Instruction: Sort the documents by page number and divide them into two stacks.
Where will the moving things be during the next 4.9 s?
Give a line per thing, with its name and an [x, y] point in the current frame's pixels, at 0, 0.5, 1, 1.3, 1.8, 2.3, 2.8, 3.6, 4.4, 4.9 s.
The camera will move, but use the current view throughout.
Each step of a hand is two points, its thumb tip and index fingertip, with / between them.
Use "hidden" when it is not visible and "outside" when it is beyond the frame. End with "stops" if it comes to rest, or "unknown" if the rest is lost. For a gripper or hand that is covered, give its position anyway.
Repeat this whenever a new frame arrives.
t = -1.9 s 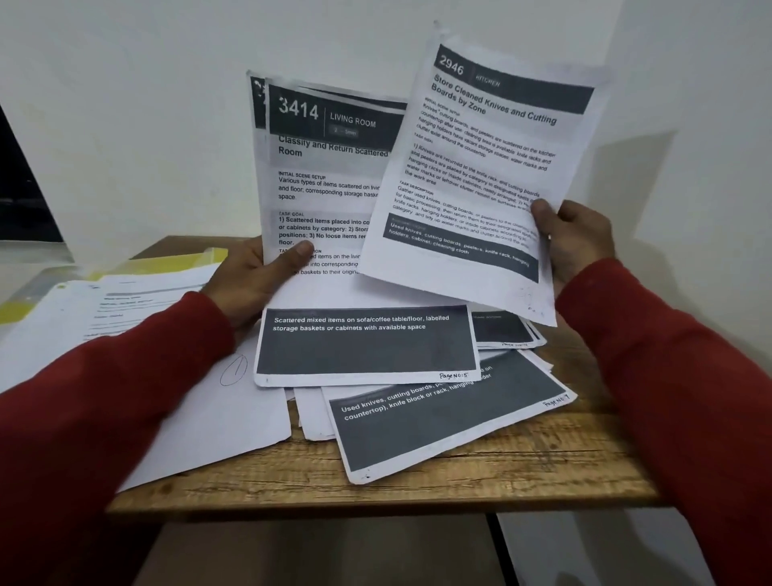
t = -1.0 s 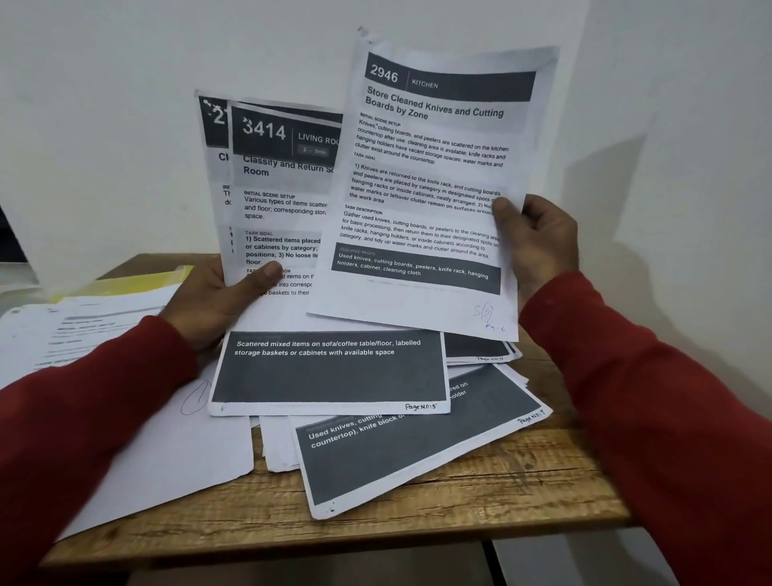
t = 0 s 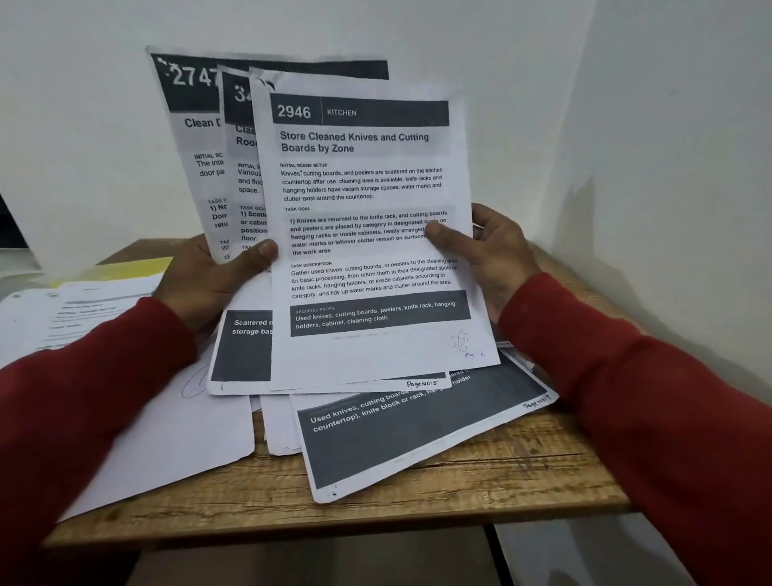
printed sheet 2946 Kitchen with narrow dark footer (page 6): [372, 230] [532, 137] [535, 126] [523, 131] [508, 127] [416, 183] [368, 237] [291, 236] [280, 238] [267, 255]
printed sheet 3414 Living Room: [251, 217] [418, 234] [415, 238] [406, 253] [401, 269] [303, 158] [265, 219] hidden hidden hidden
printed sheet 2747 Clean Door Panel: [203, 163] [310, 216] [309, 214] [308, 219] [311, 223] [247, 214] [245, 213] hidden hidden hidden
printed sheet 2946 Kitchen with wide dark footer (page 7): [404, 411] [404, 411] [404, 411] [404, 411] [404, 411] [404, 411] [404, 411] [404, 411] [355, 331] [398, 255]
left hand: [274, 246]/[284, 240] [263, 236]/[275, 237] [268, 236]/[280, 238] [270, 237]/[282, 240] [264, 241]/[280, 242] [260, 229]/[282, 238] [259, 241]/[279, 236] [256, 257]/[258, 244] [252, 260]/[253, 245] [252, 271]/[247, 252]
right hand: [427, 235]/[429, 219] [539, 194]/[545, 185] [540, 192]/[553, 175] [534, 191]/[548, 171] [526, 191]/[539, 171] [465, 212]/[456, 198] [435, 241]/[425, 220] [450, 339]/[432, 303] [431, 356]/[436, 361] unknown

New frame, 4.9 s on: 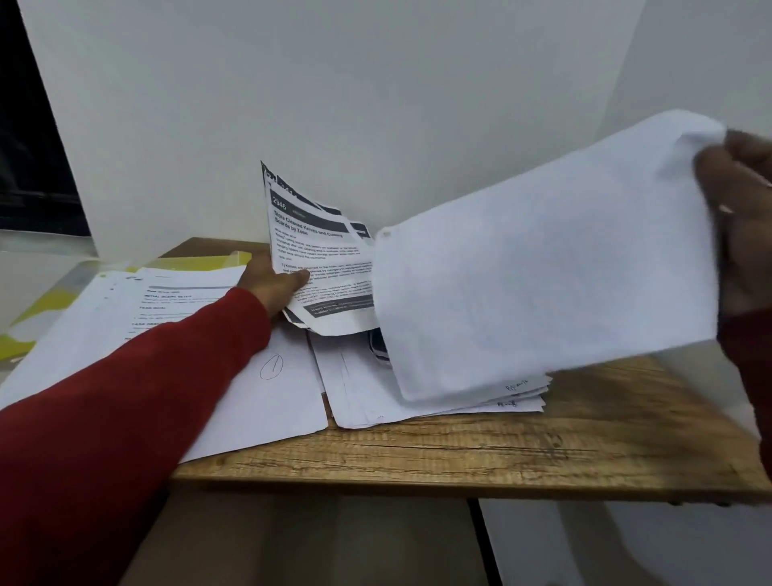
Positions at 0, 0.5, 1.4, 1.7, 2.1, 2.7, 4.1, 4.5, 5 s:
printed sheet 2946 Kitchen with narrow dark footer (page 6): [323, 263] [360, 272] [325, 227] hidden hidden hidden hidden hidden [376, 231]
printed sheet 2946 Kitchen with wide dark footer (page 7): [473, 273] [510, 221] [401, 280] [463, 309] [454, 317] [477, 243] [410, 228] [404, 223] [484, 190]
left hand: [310, 276]/[305, 260] [327, 277]/[326, 262] [350, 268]/[358, 259] [408, 275]/[403, 279] [413, 277]/[380, 279] [425, 212]/[410, 194] [357, 222]/[356, 209] [365, 234]/[365, 224] [357, 231]/[365, 239]

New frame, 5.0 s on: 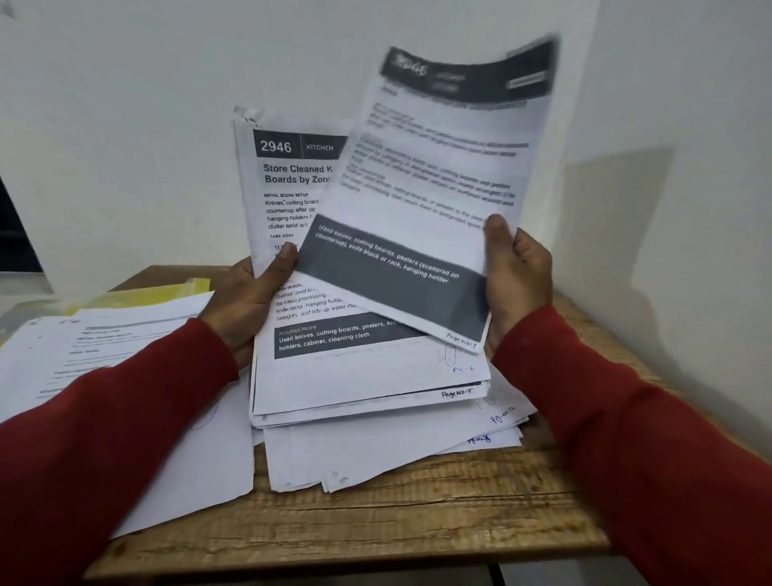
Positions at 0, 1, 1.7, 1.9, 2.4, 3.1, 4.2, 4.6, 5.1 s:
printed sheet 2946 Kitchen with narrow dark footer (page 6): [320, 248] [292, 212] [491, 140] [488, 141] [440, 155] [361, 203] [476, 138] [470, 135] [307, 225]
printed sheet 2946 Kitchen with wide dark footer (page 7): [434, 193] [388, 236] [566, 189] [559, 199] [513, 212] [454, 232] [551, 196] [544, 196] [405, 252]
printed sheet 1426 Wash the vegetable colander: hidden hidden [331, 264] [333, 265] [334, 274] [295, 309] [326, 406] [326, 413] [329, 449]
printed sheet 3791 Refill dish soap: hidden hidden hidden hidden hidden hidden [335, 265] [337, 271] [258, 359]
left hand: [295, 250]/[311, 257] [294, 247]/[312, 251] [261, 241]/[273, 238] [266, 242]/[275, 237] [268, 246]/[277, 238] [286, 271]/[304, 239] [267, 257]/[270, 235] [274, 262]/[261, 216] [292, 257]/[305, 271]
right hand: [493, 217]/[479, 236] [445, 255]/[440, 248] [548, 229]/[554, 225] [539, 234]/[545, 228] [521, 249]/[524, 230] [486, 259]/[485, 236] [537, 242]/[542, 233] [533, 243]/[539, 228] [442, 278]/[436, 261]

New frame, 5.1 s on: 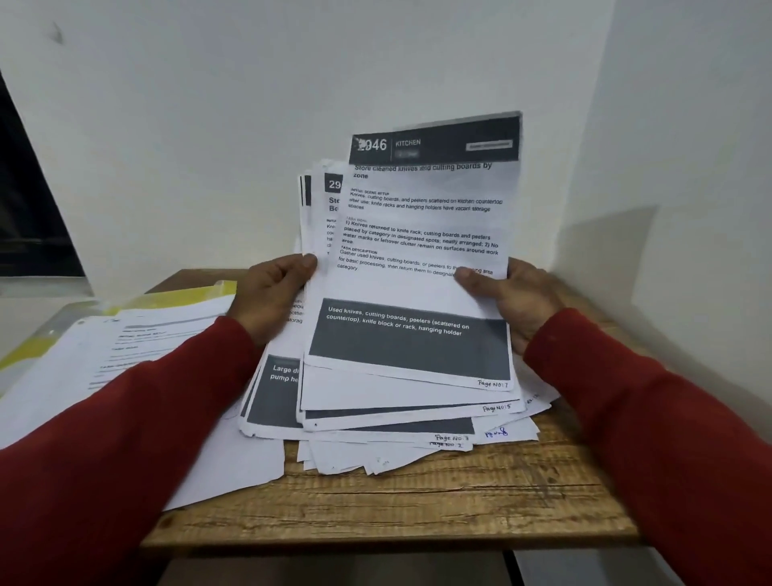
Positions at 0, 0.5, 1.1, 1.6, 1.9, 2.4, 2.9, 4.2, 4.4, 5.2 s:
printed sheet 2946 Kitchen with narrow dark footer (page 6): [328, 230] [476, 144] [470, 138] [464, 141] [456, 140] [440, 148] [336, 197] [460, 126] [456, 127] [448, 132]
printed sheet 3414 Living Room: hidden hidden hidden hidden hidden [416, 312] [310, 236] [422, 302] [421, 304] [418, 313]
printed sheet 2747 Clean Door Panel: hidden hidden hidden hidden hidden hidden [298, 220] [364, 300] [360, 302] [352, 304]
printed sheet 2946 Kitchen with wide dark footer (page 7): [422, 254] [546, 199] [538, 199] [534, 198] [530, 199] [519, 203] [432, 228] [550, 175] [547, 175] [537, 178]
printed sheet 1426 Wash the vegetable colander: [350, 442] [346, 427] hidden hidden hidden hidden hidden hidden hidden hidden
printed sheet 3791 Refill dish soap: [283, 356] [262, 372] hidden hidden hidden hidden [360, 427] [394, 447] [393, 445] [381, 435]
printed sheet 2659 Change Pillow Covers: hidden [359, 282] [352, 307] [350, 300] [349, 303] [341, 277] [272, 339] [382, 429] [380, 428] [357, 416]
left hand: [314, 260]/[327, 273] [306, 259]/[304, 252] [304, 263]/[288, 210] [306, 261]/[315, 230] [319, 270]/[322, 243] [313, 268]/[309, 230] [319, 261]/[323, 274] [307, 284]/[319, 246] [303, 285]/[314, 241] [318, 270]/[323, 246]
right hand: [458, 279]/[452, 262] [543, 242]/[549, 236] [532, 246]/[537, 235] [529, 244]/[534, 232] [526, 245]/[531, 235] [516, 247]/[523, 236] [463, 262]/[459, 252] [533, 237]/[540, 223] [530, 238]/[536, 225] [526, 240]/[529, 228]

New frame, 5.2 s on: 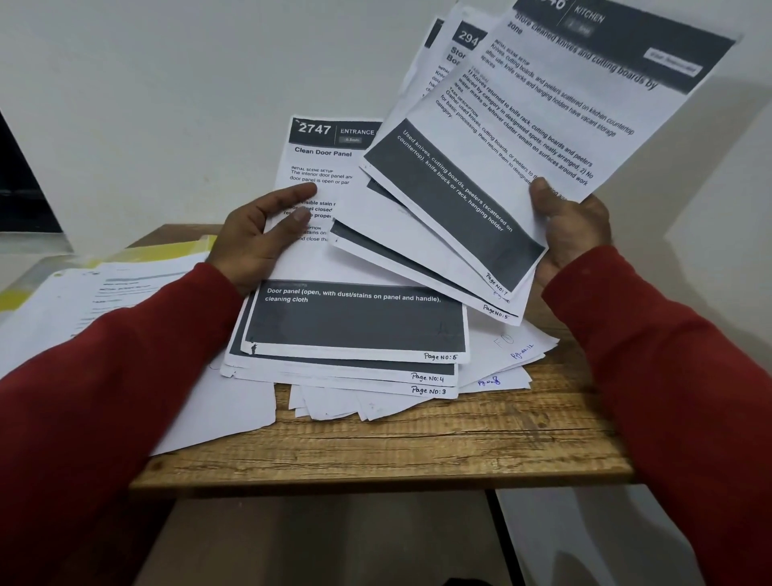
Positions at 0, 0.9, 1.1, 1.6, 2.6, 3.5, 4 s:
printed sheet 2946 Kitchen with narrow dark footer (page 6): [449, 66] [446, 67] [445, 68] [424, 84] [350, 190] [413, 221] [412, 223]
printed sheet 3414 Living Room: [413, 268] [411, 266] [412, 267] [405, 283] [296, 220] [364, 258] [363, 259]
printed sheet 2747 Clean Door Panel: [344, 256] [342, 256] [340, 257] [327, 267] [255, 314] [246, 321] [244, 322]
printed sheet 2946 Kitchen with wide dark footer (page 7): [543, 121] [544, 119] [545, 120] [520, 137] [448, 172] [529, 133] [525, 133]
printed sheet 3791 Refill dish soap: [374, 387] [375, 390] [375, 391] [379, 391] [386, 390] [387, 407] [386, 410]
printed sheet 2659 Change Pillow Covers: [350, 369] [351, 375] [351, 375] [344, 372] [374, 378] [381, 395] [380, 397]
left hand: [307, 219]/[312, 194] [312, 232]/[311, 190] [311, 234]/[311, 190] [301, 233]/[318, 200] [308, 214]/[315, 210] [306, 218]/[312, 199] [307, 218]/[313, 196]
right hand: [527, 190]/[531, 177] [527, 190]/[532, 175] [526, 191]/[531, 176] [513, 196]/[515, 181] [480, 210]/[481, 191] [524, 196]/[533, 178] [522, 195]/[531, 175]

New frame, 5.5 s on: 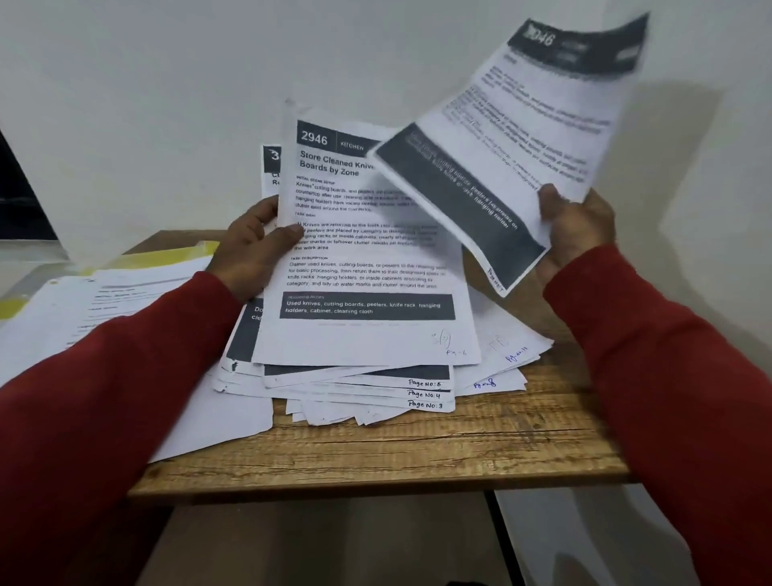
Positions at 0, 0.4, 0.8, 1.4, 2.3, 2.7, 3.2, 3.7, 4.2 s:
printed sheet 2946 Kitchen with wide dark footer (page 7): [519, 145] [513, 148] [379, 250] [372, 253] [396, 103] [395, 176] [393, 185] [377, 198] [376, 171]
printed sheet 2659 Change Pillow Covers: [380, 390] [380, 399] [399, 393] [396, 390] hidden hidden hidden hidden hidden
left hand: [295, 231]/[307, 209] [288, 233]/[300, 196] [284, 222]/[306, 206] [311, 241]/[306, 202] [321, 72]/[279, 34] [329, 157]/[290, 112] [305, 139]/[274, 109] [313, 168]/[286, 150] [306, 149]/[280, 125]
right hand: [532, 195]/[534, 180] [519, 193]/[524, 177] [430, 253]/[434, 219] [432, 232]/[455, 194] [443, 109]/[464, 74] [454, 158]/[472, 130] [451, 203]/[477, 173] [440, 218]/[476, 176] [441, 212]/[448, 179]

